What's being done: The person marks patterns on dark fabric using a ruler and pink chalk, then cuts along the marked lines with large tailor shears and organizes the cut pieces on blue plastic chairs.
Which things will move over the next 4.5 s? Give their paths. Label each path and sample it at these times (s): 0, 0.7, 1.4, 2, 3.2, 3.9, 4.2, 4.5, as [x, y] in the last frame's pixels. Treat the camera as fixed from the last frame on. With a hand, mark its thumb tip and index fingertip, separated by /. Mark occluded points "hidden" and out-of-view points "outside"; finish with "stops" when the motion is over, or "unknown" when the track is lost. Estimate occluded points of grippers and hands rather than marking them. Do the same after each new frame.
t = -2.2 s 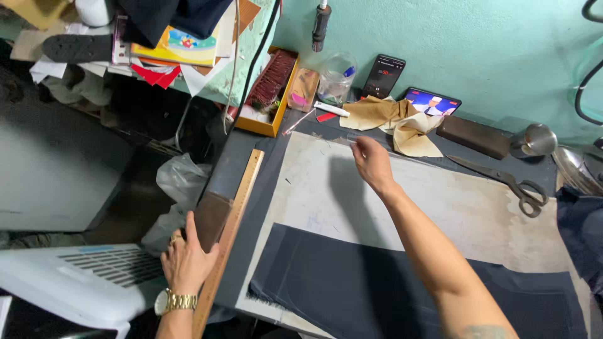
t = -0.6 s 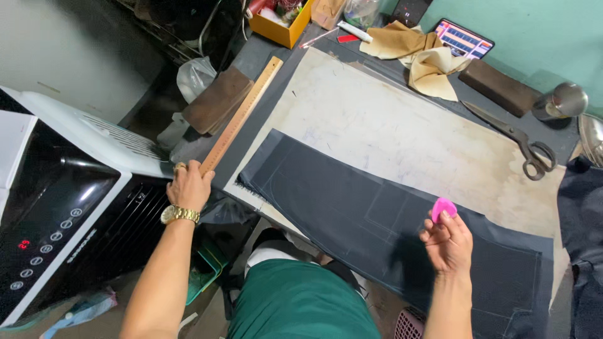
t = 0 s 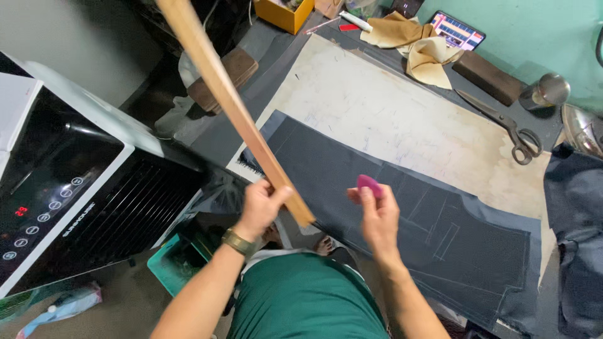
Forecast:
wooden ruler: [240, 118] [299, 184] [298, 180] [299, 178] [331, 167] [337, 169] stops
pink tailor's chalk: [369, 186] [388, 175] [337, 135] [313, 127] [421, 150] [437, 198] stops
left hand: [288, 188]/[285, 190] [286, 159]/[279, 165] [284, 155]/[281, 159] [284, 153]/[282, 158] [318, 145]/[315, 152] [265, 112]/[263, 118] stops
right hand: [367, 189]/[365, 187] [386, 174]/[382, 172] [336, 133]/[337, 135] [312, 126]/[313, 127] [420, 152]/[421, 154] [438, 195]/[434, 200] [437, 198]/[433, 201] [437, 200]/[432, 204]

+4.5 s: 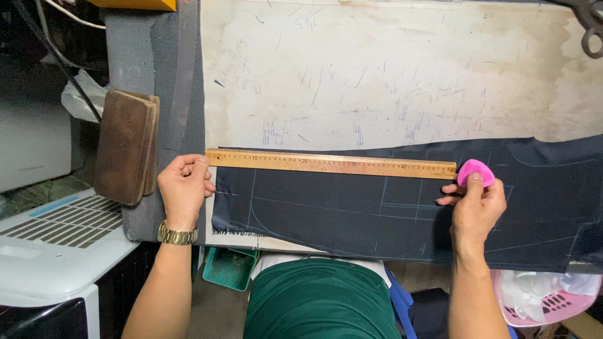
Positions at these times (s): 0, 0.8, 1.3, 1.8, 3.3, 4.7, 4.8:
pink tailor's chalk: [475, 174] [478, 175] [475, 174] [474, 174] [211, 141] [481, 167] [481, 170]
left hand: [204, 158]/[206, 162] [206, 160]/[205, 162] [204, 159]/[205, 162] [203, 158]/[205, 162] [316, 179]/[315, 165] [206, 151]/[199, 151] [206, 150]/[201, 152]
right hand: [476, 175]/[471, 178] [480, 176]/[473, 178] [476, 174]/[469, 179] [475, 174]/[470, 179] [214, 147]/[217, 140] [483, 168]/[475, 169] [482, 171]/[473, 171]

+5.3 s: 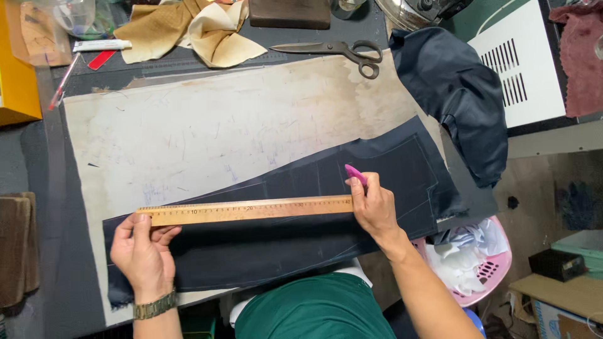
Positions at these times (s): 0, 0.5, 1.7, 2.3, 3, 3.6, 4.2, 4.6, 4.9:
wooden ruler: [253, 209] [320, 176] [323, 164] [322, 164] [311, 169] [303, 175] [277, 180] [273, 182] [273, 183]
pink tailor's chalk: [355, 174] [383, 128] [353, 134] [373, 125] [348, 140] [319, 148] [331, 147] [318, 153] [304, 158]
left hand: [143, 215]/[142, 216] [317, 177]/[309, 185] [320, 164]/[315, 175] [320, 165]/[316, 176] [308, 169]/[303, 179] [305, 171]/[300, 181] [276, 179]/[270, 189] stops
right hand: [354, 181]/[354, 173] [381, 130]/[385, 134] [355, 134]/[354, 136] [373, 126]/[370, 127] [350, 141]/[346, 141] [321, 152]/[319, 150] [334, 149]/[329, 148] [321, 156]/[318, 154] [307, 161]/[305, 159]

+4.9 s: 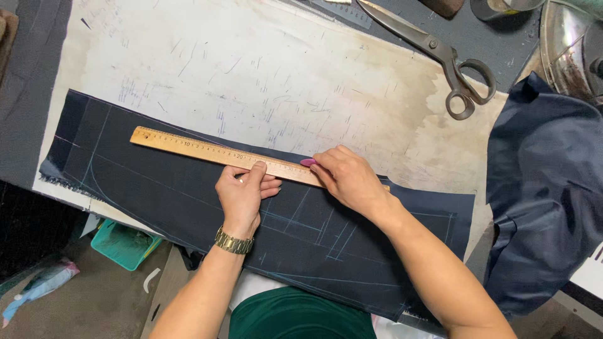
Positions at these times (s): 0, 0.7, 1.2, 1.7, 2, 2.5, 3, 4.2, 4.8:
wooden ruler: [261, 165] [243, 156] [238, 155] [232, 152] [175, 159] [312, 194] [329, 205] [299, 198] [300, 196]
pink tailor's chalk: [309, 162] [304, 161] [283, 154] [244, 142] [354, 98] [377, 179] [373, 191] [348, 197] [333, 175]
left hand: [262, 162]/[253, 168] [245, 155]/[236, 160] [239, 154]/[231, 158] [236, 151]/[228, 155] [176, 167]/[172, 162] [311, 196]/[310, 184] [330, 211]/[329, 199] [298, 202]/[302, 189] [298, 200]/[301, 187]
right hand: [309, 168]/[311, 163] [305, 168]/[306, 162] [286, 160]/[288, 155] [246, 147]/[249, 144] [352, 101]/[354, 100] [378, 178]/[375, 182] [374, 194]/[381, 184] [346, 200]/[356, 193] [331, 178]/[335, 173]

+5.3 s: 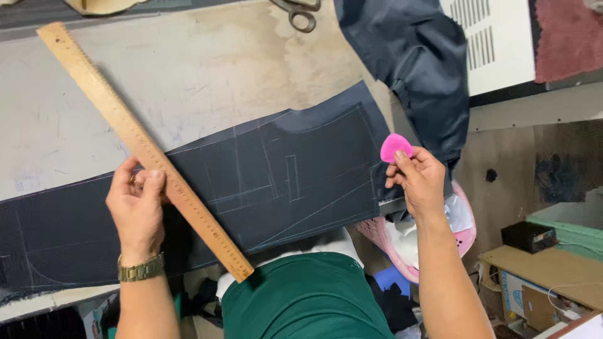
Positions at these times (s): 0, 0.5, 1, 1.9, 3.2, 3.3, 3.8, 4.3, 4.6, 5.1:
wooden ruler: [149, 156] [189, 172] [171, 146] stops
pink tailor's chalk: [396, 149] [385, 147] [324, 146] [316, 149] [411, 140] [413, 138] [418, 139] stops
clear curved ruler: hidden hidden outside [236, 207] [376, 164] [380, 162] [384, 157] stops
left hand: [158, 171]/[143, 155] [184, 178]/[193, 159] outside [269, 178]/[272, 147] [302, 190]/[319, 182] [305, 188]/[322, 181] [315, 183]/[333, 174] stops
right hand: [395, 152]/[395, 154] [385, 152]/[378, 146] [321, 147]/[317, 144] [318, 152]/[305, 149] [411, 145]/[409, 135] [414, 144]/[413, 132] [416, 144]/[419, 133] stops

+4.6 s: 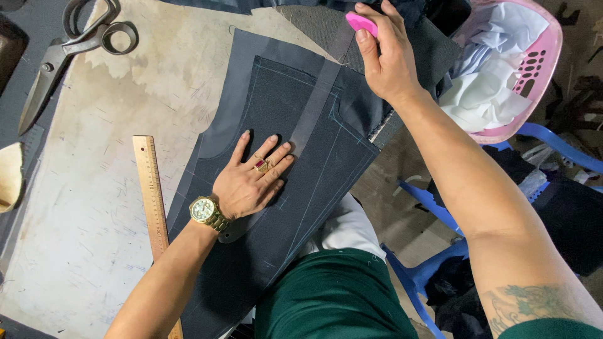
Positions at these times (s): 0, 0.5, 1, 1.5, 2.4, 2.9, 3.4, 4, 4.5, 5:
pink tailor's chalk: [362, 24] [362, 25] [362, 24] [363, 24] [353, 70] [365, 116] [355, 102] [351, 110] [347, 116] [338, 134]
left hand: [282, 181]/[293, 156] [283, 182]/[293, 156] [296, 147]/[291, 154] [306, 120]/[328, 91] [300, 148]/[326, 89] [302, 149]/[326, 90] [291, 129]/[323, 94] [290, 122]/[323, 93] [300, 135]/[327, 89] [300, 133]/[325, 94]
right hand: [363, 33]/[356, 13] [363, 35]/[356, 15] [363, 34]/[358, 15] [363, 35]/[358, 17] [350, 69]/[361, 55] [364, 116]/[373, 138] [353, 98]/[354, 98] [349, 107]/[349, 107] [346, 114]/[339, 106] [332, 132]/[327, 129]

